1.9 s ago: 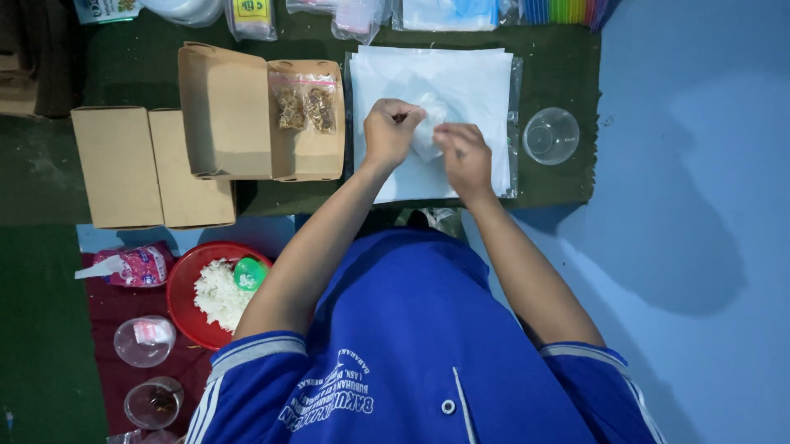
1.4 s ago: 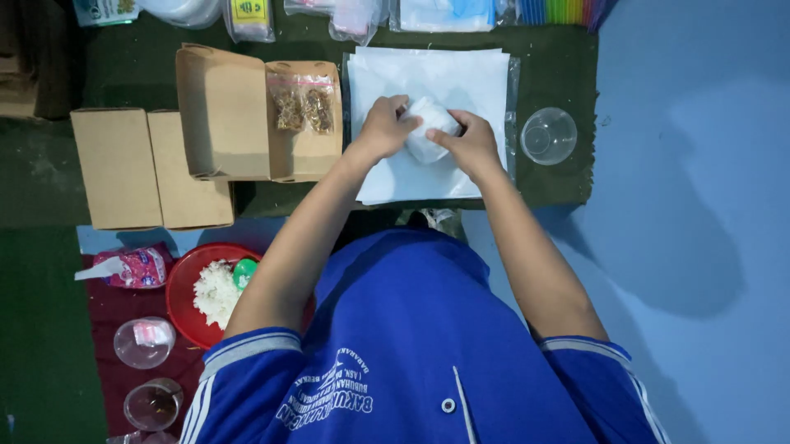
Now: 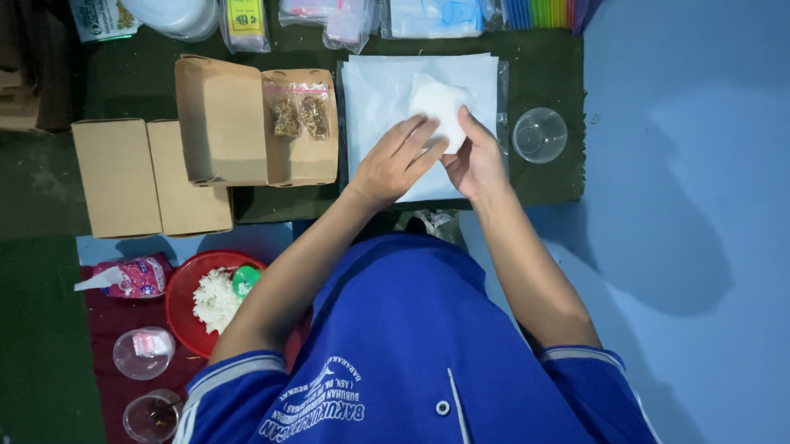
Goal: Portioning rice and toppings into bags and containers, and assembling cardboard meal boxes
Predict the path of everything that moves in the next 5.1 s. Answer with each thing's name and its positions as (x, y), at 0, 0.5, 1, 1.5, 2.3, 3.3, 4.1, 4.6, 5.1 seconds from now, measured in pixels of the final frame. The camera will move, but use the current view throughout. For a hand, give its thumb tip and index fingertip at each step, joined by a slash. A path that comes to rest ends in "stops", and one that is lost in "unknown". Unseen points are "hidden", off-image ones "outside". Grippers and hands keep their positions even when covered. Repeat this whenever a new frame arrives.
white paper-wrapped rice packet: (439, 113) (429, 135) (309, 140) (306, 153) (290, 152) (282, 154) stops
brown cardboard meal box with toppings: (259, 123) (259, 123) (259, 123) (259, 123) (259, 123) (259, 123) (259, 120) (245, 118) (287, 115)
left hand: (431, 143)/(452, 137) (423, 142)/(415, 122) (316, 146)/(301, 128) (305, 154)/(288, 145) (310, 183)/(293, 157) (298, 179)/(293, 155) (279, 120)/(285, 96) (223, 169)/(189, 132) (307, 184)/(318, 156)
right hand: (461, 109)/(444, 110) (448, 120)/(437, 115) (384, 134)/(371, 127) (369, 151)/(372, 142) (380, 161)/(392, 125) (319, 142)/(301, 112) (311, 132)/(310, 98) (343, 149)/(345, 112) (337, 158)/(333, 118)

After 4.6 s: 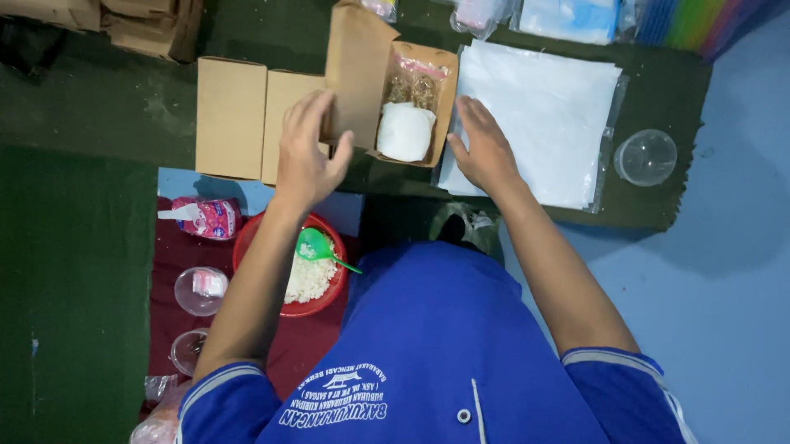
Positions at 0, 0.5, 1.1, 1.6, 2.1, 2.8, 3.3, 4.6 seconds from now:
brown cardboard meal box with toppings: (390, 89) (418, 92) (417, 94) (416, 90) (418, 92) (417, 92) (417, 95) (415, 106)
left hand: (349, 134)/(331, 91) (417, 164)/(442, 139) (393, 154)/(418, 156) (399, 153)/(406, 154) (404, 158)/(424, 161) (420, 157)/(442, 146) (419, 156)/(436, 149) (444, 67)/(438, 49)
right hand: (451, 136)/(460, 99) (440, 143)/(447, 103) (424, 163)/(423, 158) (427, 159)/(415, 149) (430, 153)/(432, 140) (440, 156)/(441, 142) (436, 162)/(434, 154) (454, 87)/(456, 72)

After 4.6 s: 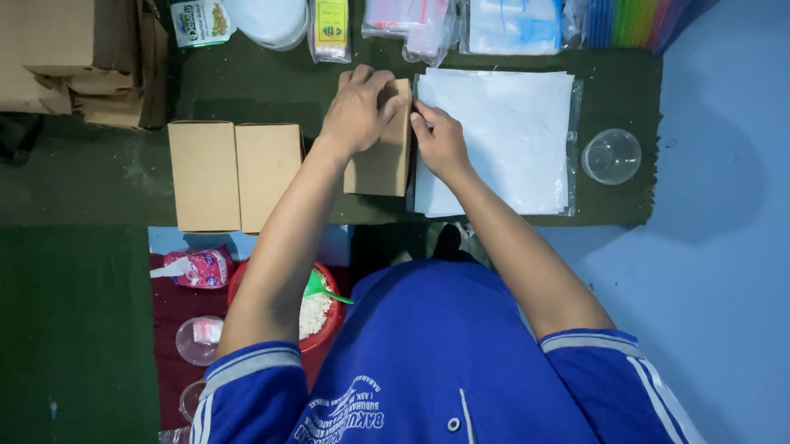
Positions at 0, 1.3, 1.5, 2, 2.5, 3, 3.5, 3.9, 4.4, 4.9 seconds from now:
brown cardboard meal box with toppings: (379, 138) (352, 129) (353, 128) (375, 127) (381, 137) (374, 136) (381, 133) (368, 134) (233, 171) (203, 171)
left hand: (399, 100)/(392, 83) (295, 75)/(321, 69) (295, 74)/(321, 68) (367, 75)/(364, 53) (411, 102)/(377, 81) (380, 147)/(354, 111) (364, 197)/(338, 167) (389, 213)/(335, 166) (265, 235)/(186, 205) (241, 226)/(167, 206)
right hand: (414, 114)/(415, 99) (373, 181)/(360, 152) (369, 173)/(360, 143) (412, 190)/(414, 181) (409, 195)/(413, 169) (399, 182)/(410, 140) (397, 172)/(413, 134) (385, 183)/(396, 144) (303, 222)/(293, 179) (343, 207)/(342, 161)

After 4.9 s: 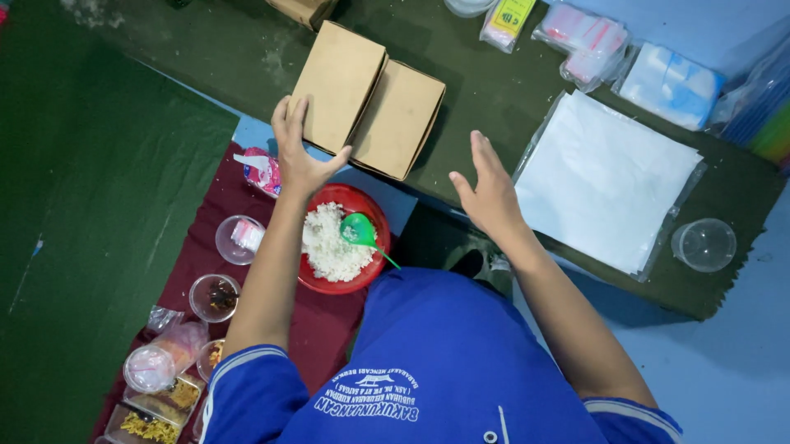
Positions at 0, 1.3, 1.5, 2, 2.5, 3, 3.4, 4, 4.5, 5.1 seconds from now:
empty brown cardboard meal box: hidden outside outside outside outside (483, 49) (513, 127) (485, 117) (479, 119) (480, 122)
left hand: (351, 150)/(305, 99) outside outside outside outside (477, 121)/(442, 55) (500, 172)/(478, 138) (420, 122)/(418, 107) (460, 178)/(460, 174) (464, 171)/(460, 166)
right hand: (453, 174)/(474, 134) (484, 146)/(514, 100) (481, 146)/(508, 100) (466, 140)/(490, 94) (468, 148)/(492, 102) (489, 136)/(519, 99) (524, 177)/(537, 159) (519, 186)/(543, 157) (474, 182)/(479, 174) (493, 167)/(485, 172)

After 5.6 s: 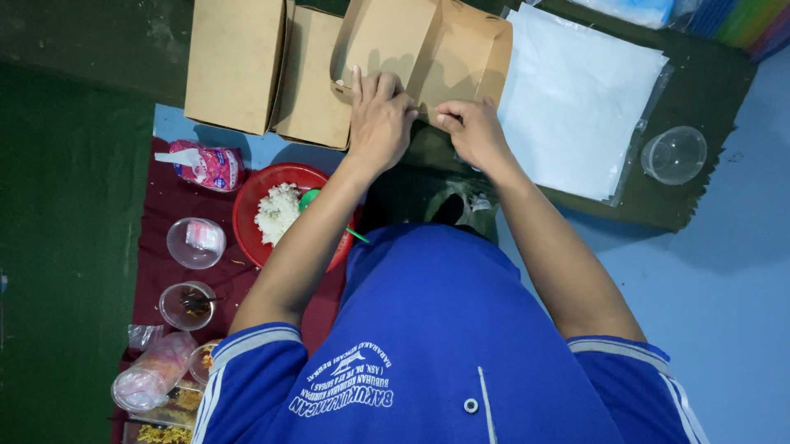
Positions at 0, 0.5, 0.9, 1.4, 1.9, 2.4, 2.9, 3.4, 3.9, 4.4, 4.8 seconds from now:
left hand: (417, 114)/(410, 107) (419, 114)/(408, 108) (419, 112)/(409, 112) (417, 117)/(420, 112) (416, 115)/(417, 116) (422, 125)/(419, 121) (422, 126)/(428, 118) (429, 142)/(437, 101) (342, 89)/(333, 73) (366, 122)/(351, 94) (472, 172)/(483, 150)
right hand: (440, 114)/(432, 118) (437, 116)/(432, 117) (439, 111)/(434, 114) (437, 112)/(432, 118) (433, 120)/(432, 115) (426, 134)/(435, 124) (449, 136)/(456, 130) (453, 135)/(461, 125) (457, 139)/(463, 131) (523, 160)/(552, 133) (622, 160)/(712, 144)

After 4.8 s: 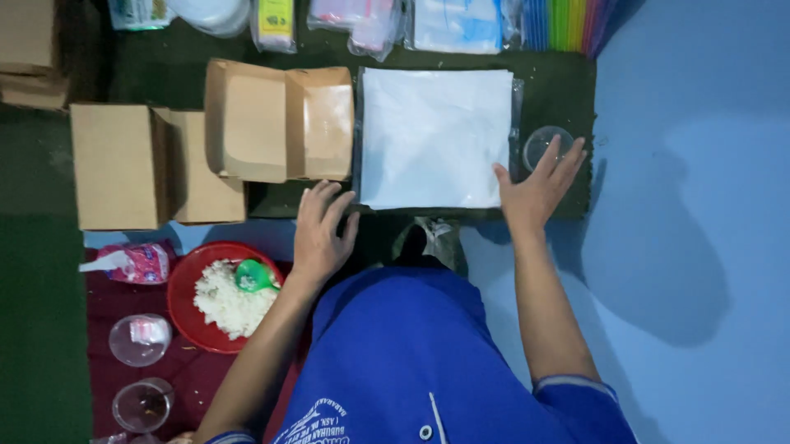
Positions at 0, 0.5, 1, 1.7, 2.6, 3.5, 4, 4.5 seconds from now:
empty clear plastic cup: (548, 150) (489, 125) (316, 188) (182, 319) (198, 383) (200, 435) (203, 442) (193, 409)
left hand: (355, 213)/(352, 192) (368, 212)/(338, 180) (291, 292)/(223, 291) (235, 429)/outside outside outside outside outside
right hand: (495, 167)/(556, 138) (463, 147)/(479, 103) (302, 239)/(271, 198) (199, 365)/(129, 359) (228, 412)/(155, 427) outside outside outside

